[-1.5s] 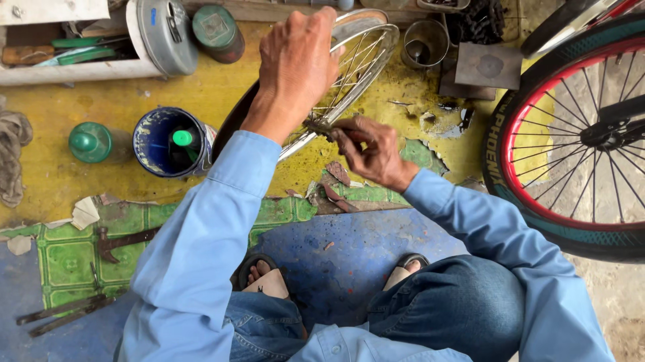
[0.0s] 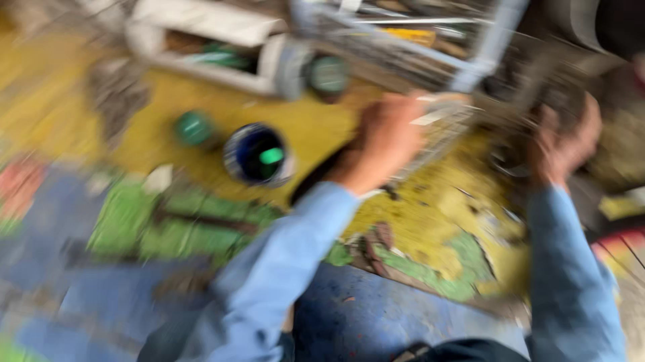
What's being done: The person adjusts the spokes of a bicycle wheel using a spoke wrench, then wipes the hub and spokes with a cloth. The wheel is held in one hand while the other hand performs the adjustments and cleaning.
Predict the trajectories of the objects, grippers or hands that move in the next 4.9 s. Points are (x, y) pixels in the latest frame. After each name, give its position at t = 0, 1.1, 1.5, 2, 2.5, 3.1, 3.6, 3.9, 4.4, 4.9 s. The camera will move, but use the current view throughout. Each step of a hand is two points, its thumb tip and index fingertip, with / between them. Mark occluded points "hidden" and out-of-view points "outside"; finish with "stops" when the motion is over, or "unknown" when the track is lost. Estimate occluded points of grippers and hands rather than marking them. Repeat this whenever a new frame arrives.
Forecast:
small silver spoked bicycle wheel: (393, 149) (393, 189) (397, 218) (450, 294) outside outside outside outside outside outside
left hand: (413, 119)/(416, 108) (341, 124)/(311, 77) (130, 243)/(119, 193) outside outside outside outside outside outside outside
right hand: (546, 110)/(571, 94) (441, 162)/(437, 166) (419, 213)/(431, 213) (489, 268)/(506, 257) outside unknown

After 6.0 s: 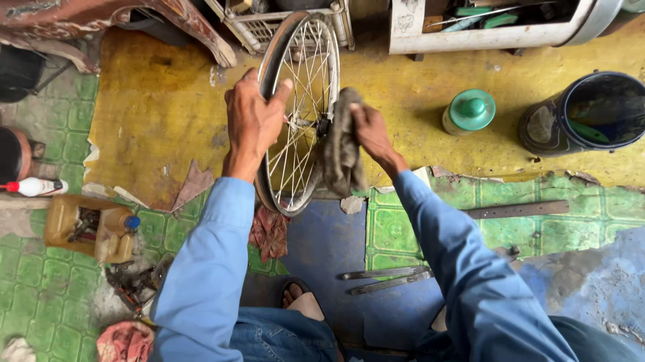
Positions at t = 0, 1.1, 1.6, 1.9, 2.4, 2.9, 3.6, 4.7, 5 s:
small silver spoked bicycle wheel: (295, 117) (297, 115) (293, 116) (290, 115) (289, 116) (282, 117) (280, 119) (300, 123) (298, 120)
dirty grey-brown cloth: (344, 143) (327, 166) (350, 142) (336, 146) (331, 160) (317, 167) (358, 138) (340, 138) (312, 136)
left hand: (288, 78)/(270, 81) (289, 82)/(275, 87) (279, 85)/(267, 79) (273, 78)/(264, 80) (271, 75)/(262, 73) (259, 83)/(252, 79) (254, 96)/(249, 89) (290, 97)/(274, 101) (287, 77)/(290, 84)
right hand: (355, 110)/(354, 120) (323, 116)/(328, 125) (360, 133)/(362, 124) (323, 151)/(319, 143) (314, 165)/(316, 150) (307, 176)/(301, 157) (342, 105)/(338, 89) (332, 99)/(332, 103) (312, 113)/(314, 94)

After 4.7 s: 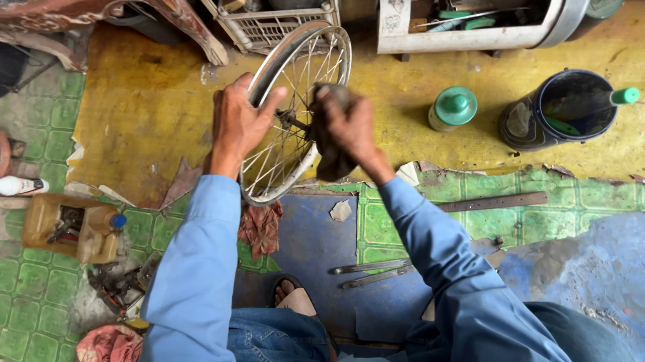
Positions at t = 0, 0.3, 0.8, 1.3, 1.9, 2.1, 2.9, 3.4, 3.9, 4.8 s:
small silver spoked bicycle wheel: (292, 116) (290, 112) (275, 118) (283, 109) (280, 111) (275, 109) (268, 110) stops
dirty grey-brown cloth: (331, 133) (303, 129) (303, 146) (370, 129) (322, 139) (316, 149) (302, 170) (319, 120) (324, 165) (289, 150)
left hand: (282, 89)/(266, 94) (280, 68)/(283, 77) (260, 62)/(219, 37) (286, 54)/(268, 61) (278, 65)/(251, 87) (264, 61)/(246, 92) (244, 59)/(234, 92) (239, 47)/(221, 75) (234, 49)/(220, 81) (231, 50)/(217, 78)
right hand: (323, 93)/(322, 98) (304, 104)/(306, 87) (315, 118)/(314, 122) (340, 105)/(342, 87) (310, 145)/(308, 128) (310, 133)/(311, 132) (314, 131)/(298, 136) (286, 152)/(284, 140) (322, 141)/(323, 135) (278, 154)/(279, 141)

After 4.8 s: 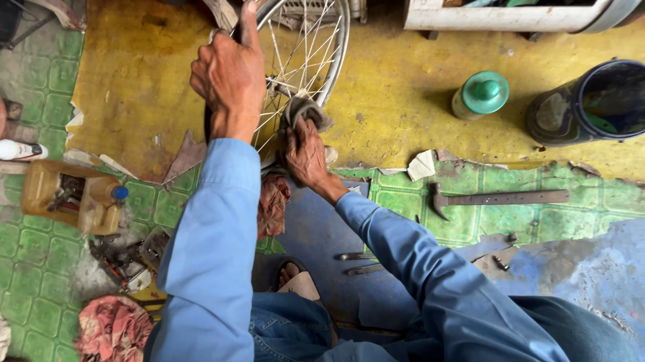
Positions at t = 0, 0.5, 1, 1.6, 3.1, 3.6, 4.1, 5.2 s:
small silver spoked bicycle wheel: (282, 82) (283, 85) (283, 83) (282, 83) (284, 85) (305, 91) (296, 84) (294, 83)
dirty grey-brown cloth: (302, 129) (319, 136) (315, 129) (313, 137) (338, 132) (347, 132) (357, 130) (365, 126)
left hand: (248, 11)/(229, 43) (248, 22)/(231, 55) (251, 24)/(230, 46) (248, 19)/(225, 41) (250, 30)/(240, 58) (313, 47)/(284, 56) (297, 29)/(270, 41) (296, 23)/(269, 41)
right hand: (291, 132)/(292, 118) (334, 110)/(328, 103) (322, 120)/(313, 110) (322, 122)/(312, 110) (354, 93)/(346, 92) (327, 117)/(317, 96) (384, 95)/(373, 90) (385, 99)/(376, 85)

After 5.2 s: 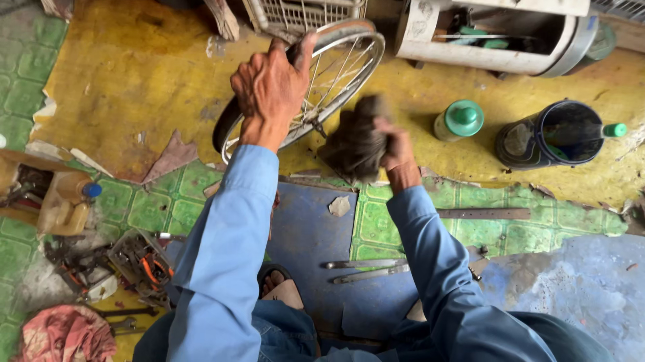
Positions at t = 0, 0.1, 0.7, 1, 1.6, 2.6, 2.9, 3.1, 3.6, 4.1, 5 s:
small silver spoked bicycle wheel: (301, 94) (302, 93) (303, 92) (305, 92) (314, 98) (317, 96) (321, 99) (321, 97) (314, 99) (287, 104) (337, 100)
dirty grey-brown cloth: (356, 141) (368, 125) (336, 129) (338, 144) (344, 147) (337, 152) (343, 149) (339, 150) (338, 135) (335, 136) (344, 146)
left hand: (312, 40)/(280, 54) (312, 40)/(280, 52) (315, 42)/(283, 47) (325, 47)/(297, 51) (355, 59)/(325, 63) (348, 54)/(318, 66) (357, 57)/(325, 73) (362, 59)/(328, 67) (332, 56)/(305, 81) (318, 78)/(297, 55) (348, 86)/(324, 76)
right hand: (377, 118)/(367, 105) (395, 118)/(382, 102) (325, 118)/(328, 102) (323, 126)/(329, 111) (336, 129)/(325, 93) (325, 123)/(321, 107) (324, 117)/(323, 107) (321, 120)/(324, 109) (338, 128)/(336, 117) (336, 118)/(332, 120) (342, 127)/(336, 110)

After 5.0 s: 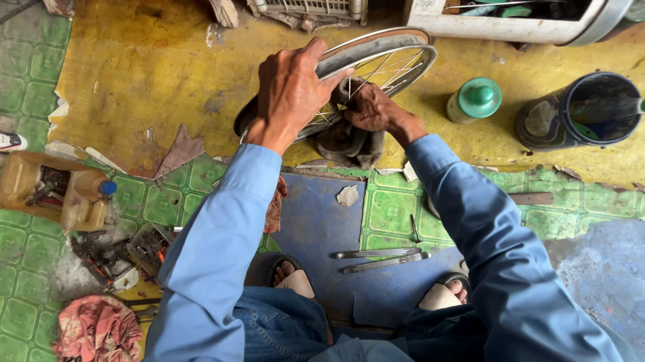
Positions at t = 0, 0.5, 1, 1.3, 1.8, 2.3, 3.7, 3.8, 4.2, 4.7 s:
dirty grey-brown cloth: (349, 133) (351, 131) (361, 137) (365, 139) (361, 140) (360, 134) (355, 129) (355, 130) (357, 134) (362, 128)
left hand: (346, 70)/(320, 62) (351, 65)/(331, 53) (363, 68)/(344, 50) (364, 79)/(346, 61) (363, 70)/(341, 54) (351, 66)/(329, 52) (319, 61)/(306, 42) (323, 60)/(307, 40) (332, 59)/(314, 38) (345, 60)/(328, 33)
right hand: (346, 113)/(339, 95) (350, 116)/(353, 108) (354, 121)/(352, 93) (352, 114)/(348, 94) (350, 113)/(358, 102) (350, 104)/(357, 100) (354, 108)/(356, 99) (354, 99)/(355, 88) (355, 112)/(349, 104) (362, 111)/(359, 110)

